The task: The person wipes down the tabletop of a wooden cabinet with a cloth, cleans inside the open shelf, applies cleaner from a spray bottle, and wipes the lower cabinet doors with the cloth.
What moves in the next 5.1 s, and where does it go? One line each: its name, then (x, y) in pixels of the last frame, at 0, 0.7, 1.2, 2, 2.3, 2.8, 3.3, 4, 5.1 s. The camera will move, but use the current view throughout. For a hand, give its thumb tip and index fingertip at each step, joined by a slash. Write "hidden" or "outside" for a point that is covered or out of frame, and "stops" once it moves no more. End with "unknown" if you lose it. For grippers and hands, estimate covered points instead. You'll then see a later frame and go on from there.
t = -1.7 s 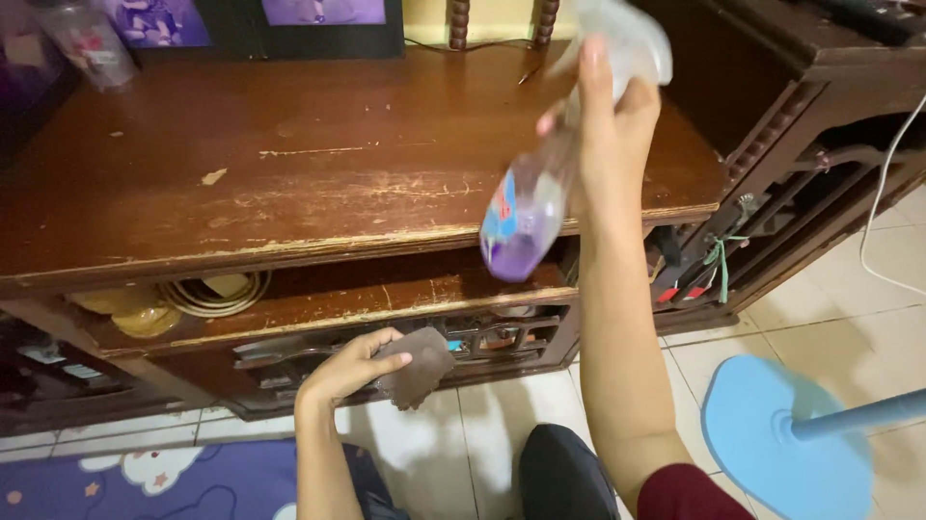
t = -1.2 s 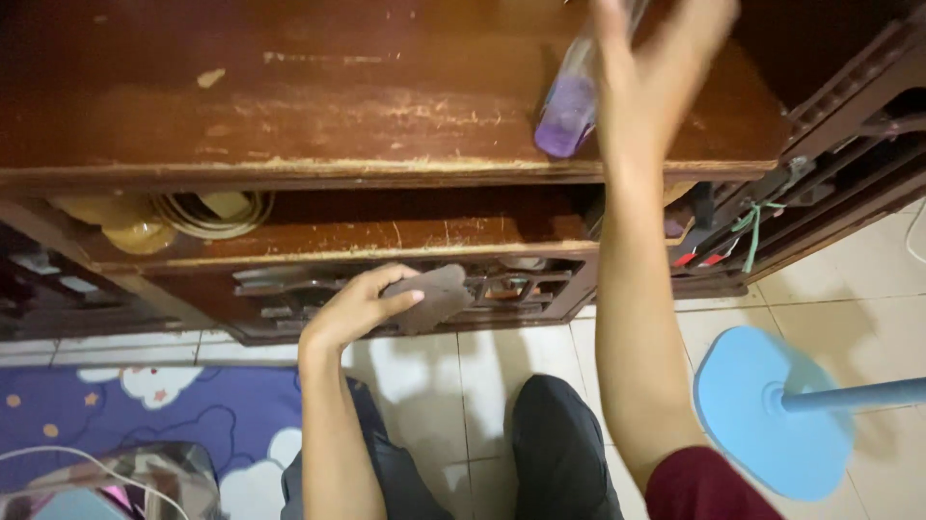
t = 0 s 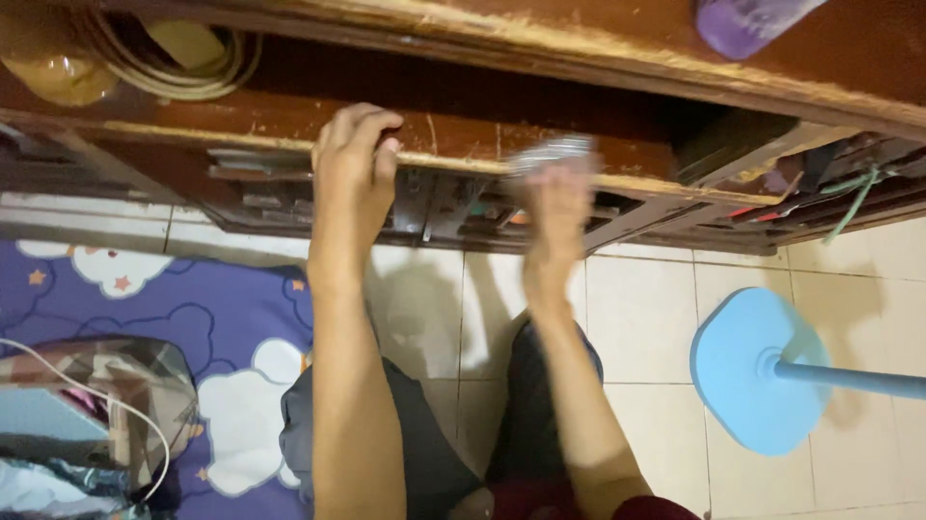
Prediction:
small gray cleaning cloth: (551, 163) (528, 207) (490, 223) (544, 198) (590, 196) (534, 197) (558, 194) (650, 200) (502, 197)
left hand: (391, 138)/(395, 116) (401, 139)/(410, 129) (400, 139)/(413, 131) (407, 140)/(430, 135) stops
right hand: (544, 215)/(541, 172) (532, 238)/(524, 203) (495, 245)/(507, 215) (552, 226)/(533, 187) (585, 224)/(598, 182) (554, 225)/(519, 187) (555, 219)/(548, 182) (669, 196)/(699, 181) (487, 248)/(477, 206)

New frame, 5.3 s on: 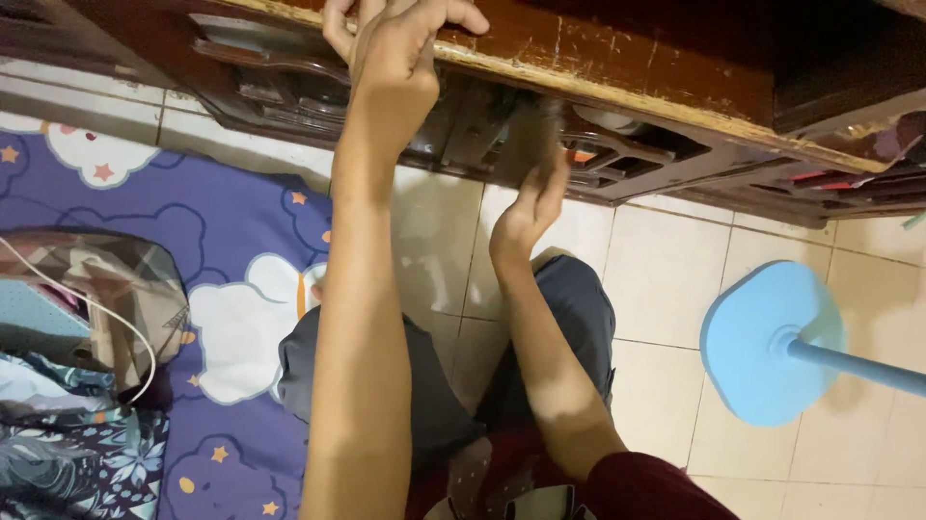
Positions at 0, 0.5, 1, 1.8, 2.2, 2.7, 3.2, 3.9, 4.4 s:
small gray cleaning cloth: (530, 134) (476, 117) (482, 113) (501, 115) (479, 126) (532, 125) (551, 130) (486, 118) (481, 120)
left hand: (423, 38)/(474, 20) (416, 53)/(472, 28) (427, 57)/(482, 29) (430, 46)/(486, 19) (428, 48)/(486, 25) (435, 46)/(486, 30) (435, 46)/(491, 26) (439, 42)/(488, 3) (440, 47)/(485, 9)
right hand: (538, 173)/(553, 140) (449, 155)/(453, 112) (490, 118)/(499, 94) (492, 147)/(521, 118) (470, 163)/(472, 119) (530, 149)/(542, 97) (566, 131)/(592, 109) (467, 123)/(484, 102) (451, 124)/(454, 101)

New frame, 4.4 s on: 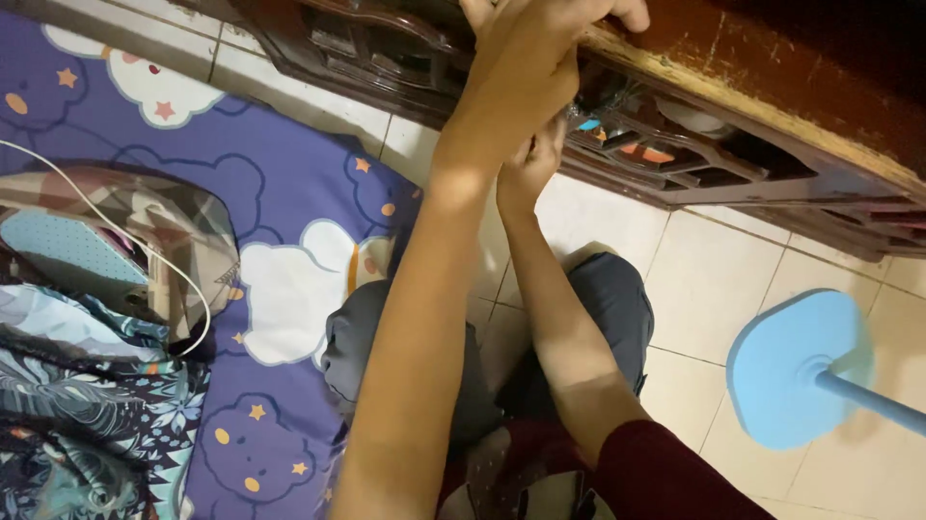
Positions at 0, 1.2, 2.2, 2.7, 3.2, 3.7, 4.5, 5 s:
small gray cleaning cloth: (557, 121) (465, 59) (333, 29) (433, 94) (446, 55) (420, 46) (421, 51) (501, 71)
left hand: (558, 49)/(624, 18) (288, 9)/outside (233, 5)/outside (238, 13)/outside (226, 1)/outside (214, 2)/outside (192, 1)/outside outside
right hand: (524, 120)/(533, 97) (442, 103)/(448, 34) (339, 47)/outside (476, 107)/(480, 62) (406, 65)/outside (424, 104)/(393, 47) (400, 65)/(384, 44) (488, 63)/(512, 57)

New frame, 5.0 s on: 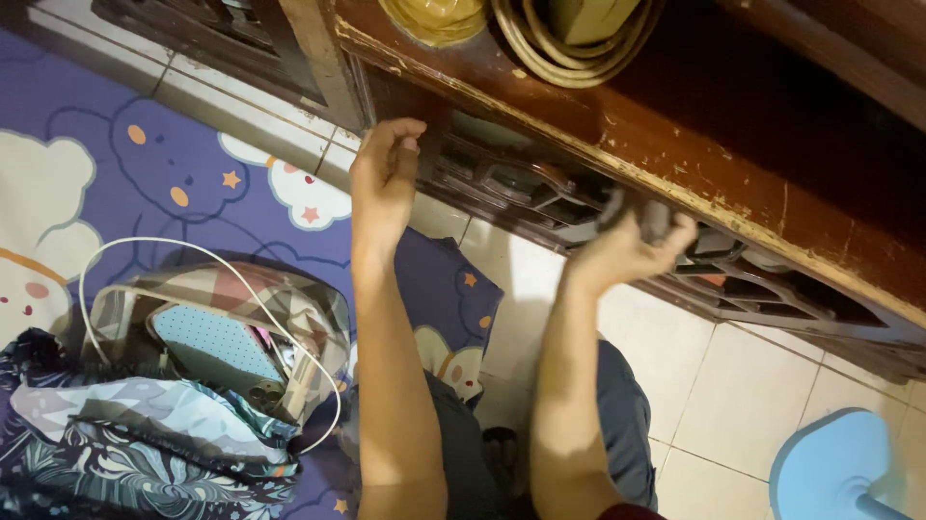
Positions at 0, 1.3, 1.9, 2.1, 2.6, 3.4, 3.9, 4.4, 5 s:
small gray cleaning cloth: (641, 217) (376, 134) (504, 204) (574, 226) (480, 170) (616, 303) (545, 271) (519, 238) (515, 224)
left hand: (409, 144)/(419, 127) (335, 144)/(334, 119) (351, 147)/(350, 124) (378, 148)/(381, 131) (413, 188)/(417, 182) (519, 202)/(536, 166) (474, 220)/(486, 177) (462, 206)/(476, 171) (474, 214)/(480, 168)
right hand: (628, 208)/(655, 208) (384, 155)/(367, 115) (515, 239)/(495, 198) (577, 254)/(591, 223) (472, 198)/(455, 149) (626, 319)/(632, 295) (550, 291)/(548, 258) (522, 259)/(520, 221) (517, 243)/(522, 211)

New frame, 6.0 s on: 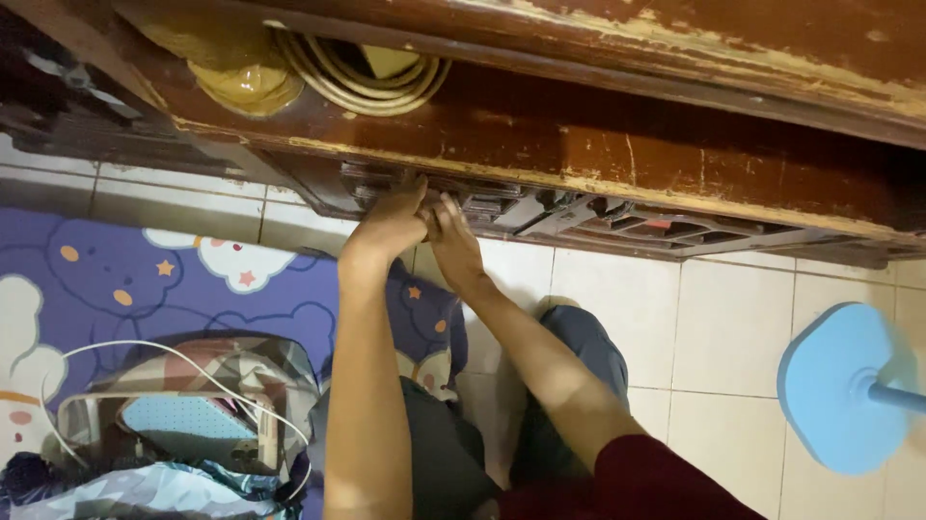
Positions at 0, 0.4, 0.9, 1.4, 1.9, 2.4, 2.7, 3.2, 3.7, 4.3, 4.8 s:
small gray cleaning cloth: (435, 215) (440, 203) (416, 211) (407, 213) (390, 201) (392, 198) (399, 230) (472, 220) (487, 207) (469, 200) (392, 175)
left hand: (422, 211)/(423, 174) (419, 212)/(422, 171) (368, 192)/(372, 167) (369, 191)/(368, 172) (366, 188)/(363, 170) (361, 189)/(359, 173) (370, 193)/(366, 175) (381, 196)/(379, 183) (355, 197)/(352, 171) (347, 193)/(343, 170) (357, 192)/(359, 167)
right hand: (439, 235)/(427, 207) (431, 235)/(425, 211) (422, 214)/(418, 206) (417, 219)/(409, 197) (349, 232)/(360, 188) (380, 214)/(370, 192) (423, 244)/(399, 225) (480, 240)/(471, 207) (494, 230)/(493, 189) (463, 216)/(455, 190) (382, 202)/(366, 174)

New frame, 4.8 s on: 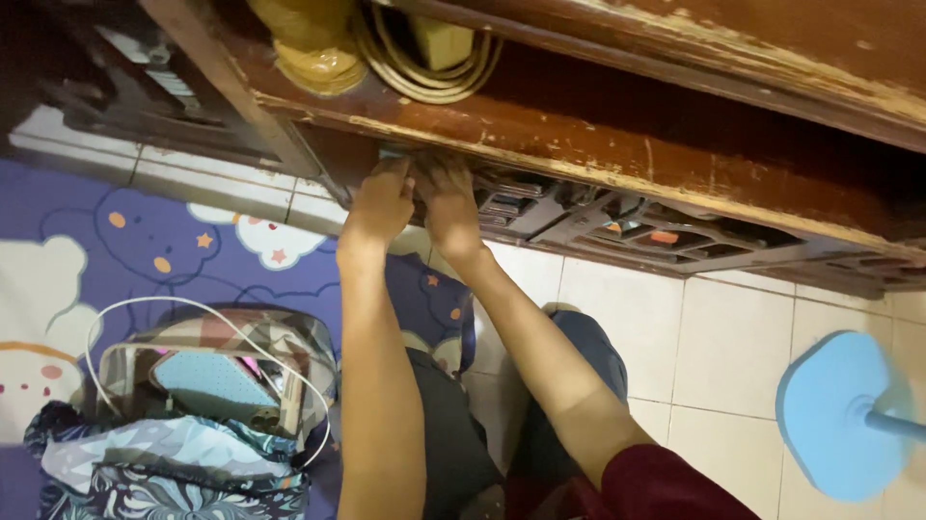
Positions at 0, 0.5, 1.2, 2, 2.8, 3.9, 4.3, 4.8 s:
small gray cleaning cloth: (437, 168) (665, 259) (642, 236) (675, 242) (643, 219) (567, 222) (587, 214) (538, 239)
left hand: (407, 181)/(408, 159) (528, 213)/(537, 194) (633, 240)/(644, 225) (618, 238)/(650, 227) (624, 219)/(623, 195) (581, 192)/(581, 175) (573, 188)/(570, 171) (506, 175)/(501, 160)
right hand: (427, 192)/(414, 165) (660, 286)/(679, 260) (634, 253)/(628, 224) (635, 267)/(639, 228) (634, 235)/(648, 207) (565, 240)/(572, 211) (594, 218)/(607, 196) (543, 238)/(544, 228)

